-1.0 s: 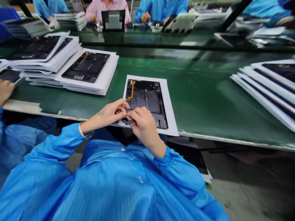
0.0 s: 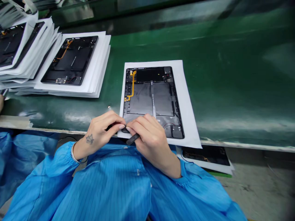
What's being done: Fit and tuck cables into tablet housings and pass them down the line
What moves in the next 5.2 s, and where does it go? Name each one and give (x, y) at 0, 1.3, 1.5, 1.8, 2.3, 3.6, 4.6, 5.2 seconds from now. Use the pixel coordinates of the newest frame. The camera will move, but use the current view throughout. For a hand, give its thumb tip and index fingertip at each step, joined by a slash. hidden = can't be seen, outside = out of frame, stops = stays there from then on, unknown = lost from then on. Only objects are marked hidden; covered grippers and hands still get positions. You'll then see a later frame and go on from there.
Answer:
black tweezers: (133, 139) (132, 148) (152, 139) (149, 130) hidden (173, 145) (147, 128) hidden
left hand: (124, 123)/(125, 126) (116, 134)/(124, 126) (120, 132)/(124, 125) (125, 133)/(132, 112) (126, 132)/(132, 114) (126, 134)/(132, 114) (126, 133)/(133, 117) (126, 133)/(133, 118)
right hand: (133, 126)/(127, 131) (129, 139)/(127, 127) (140, 148)/(136, 112) (145, 130)/(131, 125) (138, 131)/(128, 127) (156, 130)/(146, 113) (141, 132)/(128, 127) (137, 131)/(127, 127)

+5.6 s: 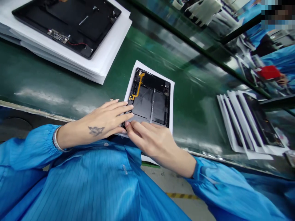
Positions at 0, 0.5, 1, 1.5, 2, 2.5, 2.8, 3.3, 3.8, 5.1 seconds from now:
black tweezers: hidden hidden (165, 159) (144, 155) (167, 143) (154, 137) (154, 137) (157, 140) (163, 141) (166, 153)
left hand: (124, 129)/(133, 117) (122, 130)/(133, 114) (123, 130)/(133, 114) (124, 130)/(131, 123) (129, 139)/(134, 125) (129, 138)/(133, 125) (118, 131)/(126, 127) (119, 128)/(125, 126) stops
right hand: (131, 131)/(129, 128) (136, 130)/(131, 124) (150, 150)/(145, 138) (137, 143)/(138, 136) (151, 137)/(147, 131) (138, 130)/(133, 130) (139, 132)/(133, 131) (140, 133)/(135, 131) (142, 132)/(138, 132) (150, 142)/(144, 139)

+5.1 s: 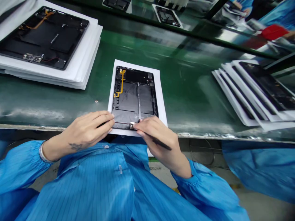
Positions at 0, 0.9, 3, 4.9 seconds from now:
black tablet housing on white sheet: (268, 86) (268, 86) (268, 86) (242, 60)
stack of tablet housings and white sheets: (258, 95) (258, 95) (258, 95) (214, 78)
black tweezers: (154, 139) (157, 129) hidden (265, 80)
left hand: (108, 127)/(115, 122) (107, 115)/(115, 111) (152, 58)/(160, 51) (215, 74)/(209, 74)
right hand: (138, 132)/(131, 131) (140, 123)/(133, 121) (232, 114)/(243, 110) (251, 75)/(245, 77)

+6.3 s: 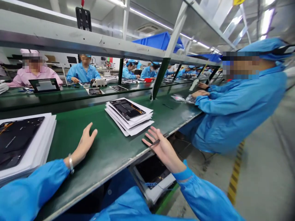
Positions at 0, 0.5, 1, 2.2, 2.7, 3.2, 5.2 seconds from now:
black tablet housing on white sheet: (127, 109) (129, 108) (129, 108) (134, 112) (135, 112) (139, 112) (137, 112)
stack of tablet housings and white sheets: (129, 117) (130, 117) (129, 115) (133, 117) stops
black tweezers: (154, 144) (152, 131) (152, 126) (154, 119) (162, 113) (171, 107) hidden
left hand: (97, 130)/(95, 123) (112, 101)/(111, 103) unknown
right hand: (157, 129)/(151, 129) (150, 120)/(147, 119) (151, 116)/(146, 118) (153, 110)/(150, 110) (149, 98)/(147, 99) (163, 101)/(162, 101) (152, 123)/(147, 126)

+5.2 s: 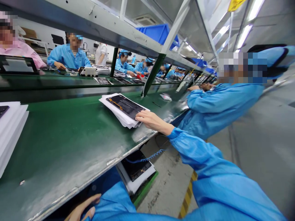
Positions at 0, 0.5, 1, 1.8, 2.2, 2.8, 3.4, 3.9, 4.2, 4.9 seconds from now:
black tablet housing on white sheet: (127, 107) (127, 108) (125, 107) (80, 145) stops
black tweezers: hidden hidden hidden (55, 205) (84, 176) (83, 187) (60, 203) (68, 193) (67, 191) (64, 204)
right hand: (142, 119)/(136, 123) (143, 124)/(138, 123) (140, 117)/(137, 121) (67, 185)/(63, 189) (74, 181)/(60, 175) (71, 189)/(62, 184) (60, 180)/(58, 185) (60, 178)/(59, 184) (60, 179)/(57, 178) (65, 181)/(54, 183)

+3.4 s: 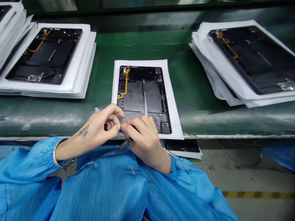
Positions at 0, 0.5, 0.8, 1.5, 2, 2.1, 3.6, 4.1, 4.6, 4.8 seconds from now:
black tweezers: (125, 144) (131, 140) (130, 138) (127, 144) (138, 134) (144, 133) hidden hidden (159, 163) (146, 157)
left hand: (118, 125)/(122, 118) (119, 121)/(120, 122) (119, 121)/(119, 123) (111, 125)/(114, 123) (110, 131)/(118, 125) (112, 131)/(119, 125) (121, 129)/(126, 112) (117, 130)/(121, 111) (114, 131)/(121, 123) (114, 131)/(121, 122)
right hand: (125, 126)/(122, 128) (124, 124)/(123, 128) (124, 125)/(122, 122) (127, 127)/(118, 124) (127, 144)/(121, 118) (137, 143)/(125, 113) (126, 130)/(124, 127) (134, 125)/(122, 121) (140, 150)/(130, 134) (132, 142)/(125, 134)

